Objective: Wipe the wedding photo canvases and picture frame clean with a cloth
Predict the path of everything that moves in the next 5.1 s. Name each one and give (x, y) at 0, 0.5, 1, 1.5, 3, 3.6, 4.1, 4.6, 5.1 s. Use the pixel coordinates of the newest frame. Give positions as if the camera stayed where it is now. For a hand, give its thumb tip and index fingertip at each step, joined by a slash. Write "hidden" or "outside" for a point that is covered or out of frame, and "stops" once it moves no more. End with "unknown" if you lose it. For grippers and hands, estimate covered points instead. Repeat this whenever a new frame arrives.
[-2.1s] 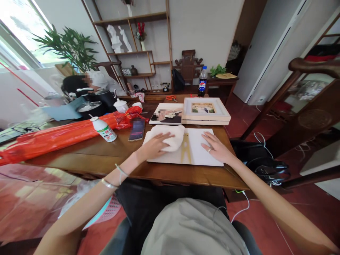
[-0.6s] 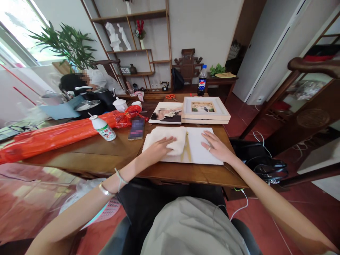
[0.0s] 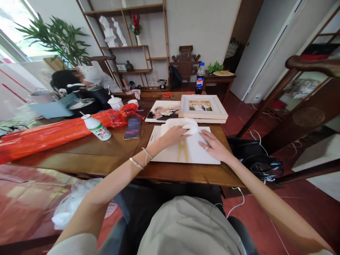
white cloth: (180, 128) (160, 129) (162, 140) (164, 144) (188, 148) (190, 150) (185, 133) (196, 130) (190, 158)
left hand: (190, 134)/(187, 133) (164, 140)/(162, 140) (165, 155)/(164, 154) (167, 160)/(165, 158) (197, 158)/(196, 157) (203, 163)/(204, 161) (199, 140)/(197, 140) (206, 130)/(206, 131) (203, 173)/(202, 171)
right hand: (200, 143)/(198, 133) (200, 143)/(198, 133) (199, 143)/(198, 133) (199, 143)/(198, 133) (208, 140)/(200, 134) stops

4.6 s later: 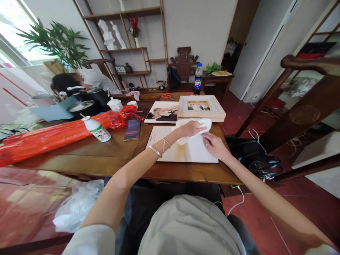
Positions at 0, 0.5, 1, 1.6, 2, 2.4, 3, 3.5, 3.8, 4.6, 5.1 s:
white cloth: (193, 130) (188, 157) (184, 137) (183, 132) (183, 153) (176, 133) (174, 137) (172, 157) (161, 134) (161, 132) (161, 149)
left hand: (203, 129)/(203, 130) (201, 171)/(200, 170) (195, 152)/(194, 149) (193, 141)/(191, 140) (193, 166)/(192, 162) (182, 146)/(182, 144) (181, 151)/(181, 148) (180, 176)/(178, 173) (168, 147)/(168, 146) (167, 145)/(165, 145) (163, 164)/(159, 166)

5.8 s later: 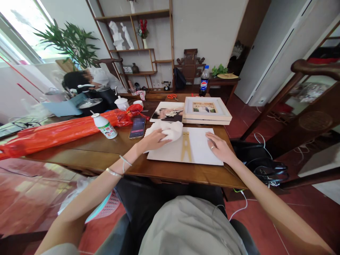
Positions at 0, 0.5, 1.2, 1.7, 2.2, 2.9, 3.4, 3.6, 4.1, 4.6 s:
white cloth: (166, 131) (168, 141) (163, 143) (183, 129) (165, 130) (190, 148) (188, 140) (193, 156) (187, 137) (187, 139)
left hand: (170, 140)/(163, 144) (172, 157)/(172, 155) (164, 156)/(166, 156) (185, 135)/(184, 138) (171, 135)/(164, 137) (205, 164)/(200, 159) (207, 156)/(203, 150) (215, 177)/(212, 165) (198, 143)/(196, 143) unknown

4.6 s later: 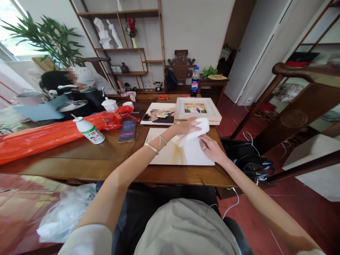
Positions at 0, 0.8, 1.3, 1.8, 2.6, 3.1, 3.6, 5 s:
white cloth: (179, 140) (179, 143) (178, 154) (155, 134) (153, 137) (158, 148) (158, 135) (159, 152)

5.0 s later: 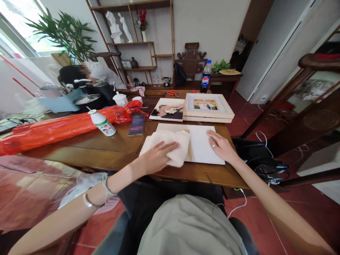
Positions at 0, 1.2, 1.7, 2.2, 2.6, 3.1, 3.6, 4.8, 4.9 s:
white cloth: (167, 147) (172, 131) (177, 141) (192, 128) (184, 129) (197, 128) (192, 156) (184, 132) (185, 139)
left hand: (168, 162)/(168, 161) (180, 142)/(181, 142) (186, 153)/(186, 152) (204, 133)/(198, 132) (197, 129)/(190, 132) (207, 130)/(207, 130) (202, 168)/(201, 168) (193, 144)/(192, 142) (193, 154)/(192, 152)

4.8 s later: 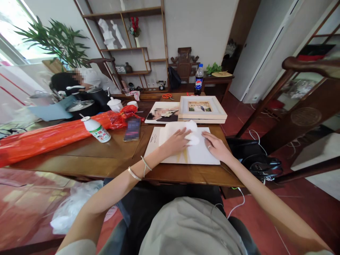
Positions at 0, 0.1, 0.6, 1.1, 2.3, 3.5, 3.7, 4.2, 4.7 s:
white cloth: (180, 135) (181, 142) (176, 136) (175, 159) (161, 130) (163, 140) (164, 144) (165, 131) (161, 154)
left hand: (189, 145)/(188, 144) (190, 156)/(189, 154) (186, 148)/(185, 145) (181, 176)/(179, 177) (165, 140)/(166, 140) (166, 152)/(164, 152) (164, 159)/(158, 161) (168, 142)/(163, 143) (161, 169)/(166, 169)

